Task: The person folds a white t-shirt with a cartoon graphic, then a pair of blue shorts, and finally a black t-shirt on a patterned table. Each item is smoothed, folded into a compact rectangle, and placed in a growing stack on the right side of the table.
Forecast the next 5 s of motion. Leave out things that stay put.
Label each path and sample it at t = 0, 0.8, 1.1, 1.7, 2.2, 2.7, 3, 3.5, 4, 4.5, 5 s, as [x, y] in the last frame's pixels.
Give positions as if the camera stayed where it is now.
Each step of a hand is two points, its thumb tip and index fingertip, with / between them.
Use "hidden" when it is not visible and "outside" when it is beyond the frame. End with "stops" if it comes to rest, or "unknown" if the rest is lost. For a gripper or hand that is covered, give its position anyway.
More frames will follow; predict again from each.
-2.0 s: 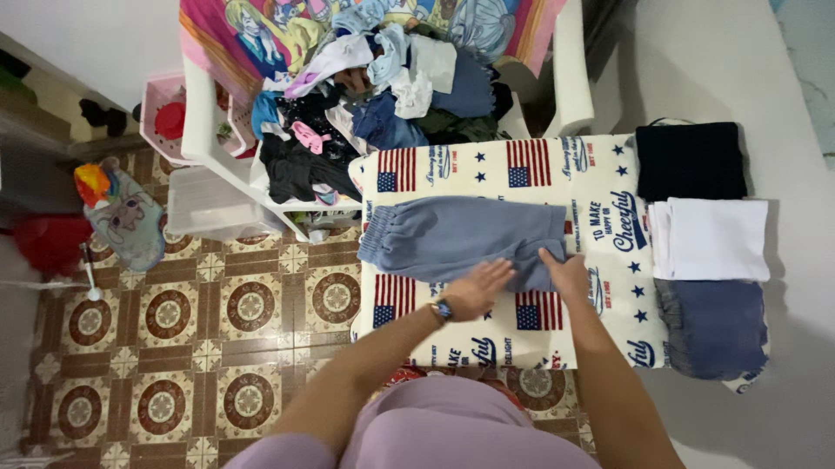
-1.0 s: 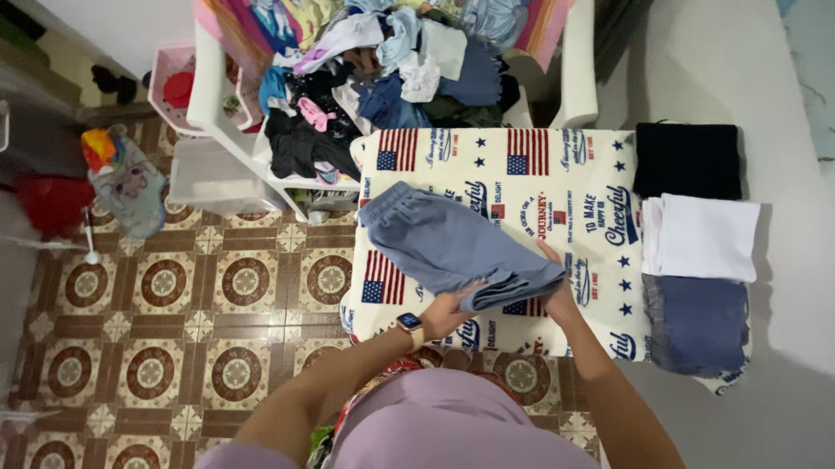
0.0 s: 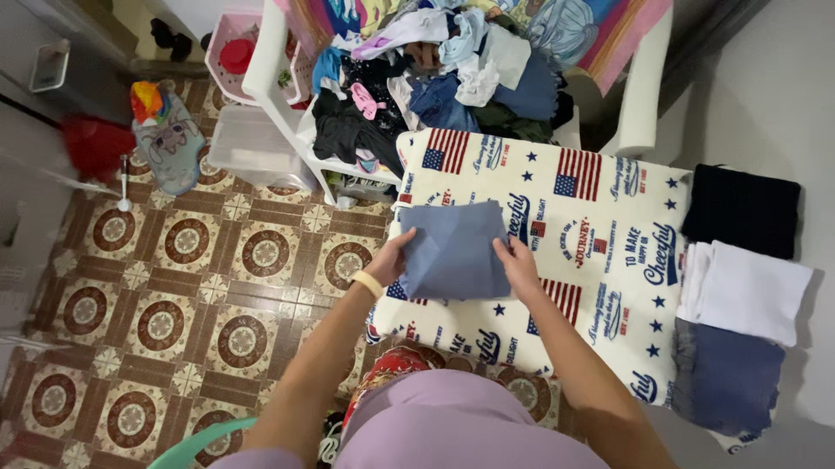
blue-grey shorts: [453, 250] [437, 254] [436, 250] [434, 234] [430, 234] [446, 252] [494, 225] [776, 200] outside outside outside
left hand: [413, 229]/[422, 237] [401, 248]/[396, 257] [406, 247]/[389, 239] [437, 233]/[436, 207] [433, 240]/[409, 207] [431, 225]/[427, 230] [460, 195]/[470, 205] [666, 156]/[673, 172] [778, 120]/[758, 139] [749, 157]/[697, 168] [711, 160]/[668, 169]
right hand: [494, 243]/[495, 251] [476, 254]/[489, 256] [469, 251]/[484, 233] [433, 237]/[443, 207] [435, 243]/[446, 214] [483, 259]/[488, 273] [528, 249]/[522, 257] [782, 272]/[768, 254] [832, 221]/outside [793, 241]/outside [745, 175]/[785, 147]

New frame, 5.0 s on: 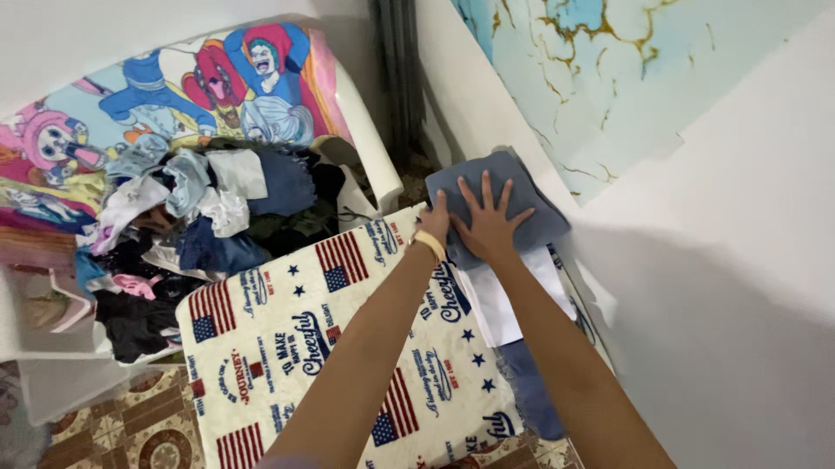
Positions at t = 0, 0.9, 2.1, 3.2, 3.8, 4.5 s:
blue-grey shorts: [497, 208] [498, 214] [468, 240] stops
black t-shirt: [134, 319] [134, 319] [134, 319] [134, 319] [142, 345] [21, 315]
left hand: [441, 196]/[425, 212] [497, 294]/[453, 271] [114, 439]/[129, 423] [129, 393]/[128, 387] [150, 352]/[165, 347] outside
right hand: [451, 218]/[462, 180] [441, 230]/[460, 186] [197, 441]/[203, 426] [160, 380]/[170, 378] [180, 368]/[190, 360] [134, 301]/[146, 294]

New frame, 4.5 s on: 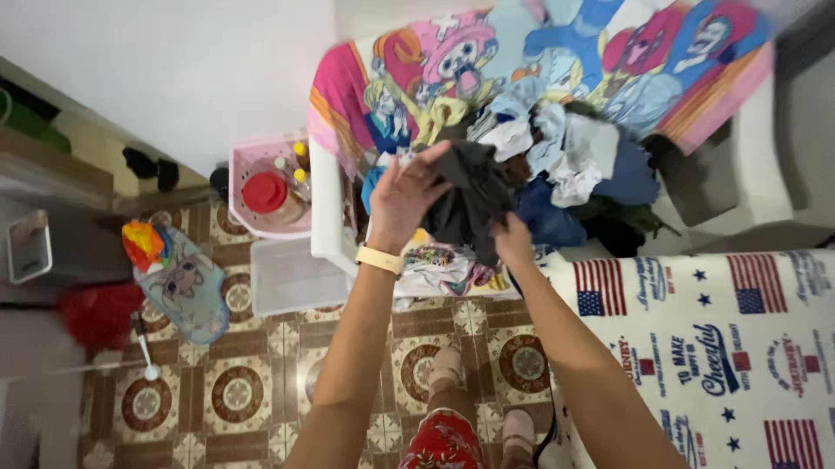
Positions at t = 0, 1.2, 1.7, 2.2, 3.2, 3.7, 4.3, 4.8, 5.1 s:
black t-shirt: [470, 199] outside outside outside [698, 354] [720, 378] [778, 413] [797, 432] [791, 437]
left hand: [390, 154]/[435, 149] [710, 392]/[710, 384] [710, 407]/[735, 402] [738, 441]/[696, 464] [690, 423]/[686, 380] [814, 459]/[810, 440] outside [828, 450]/outside outside/[829, 455]
right hand: [493, 219]/[501, 216] outside outside outside outside [820, 458]/outside outside outside outside

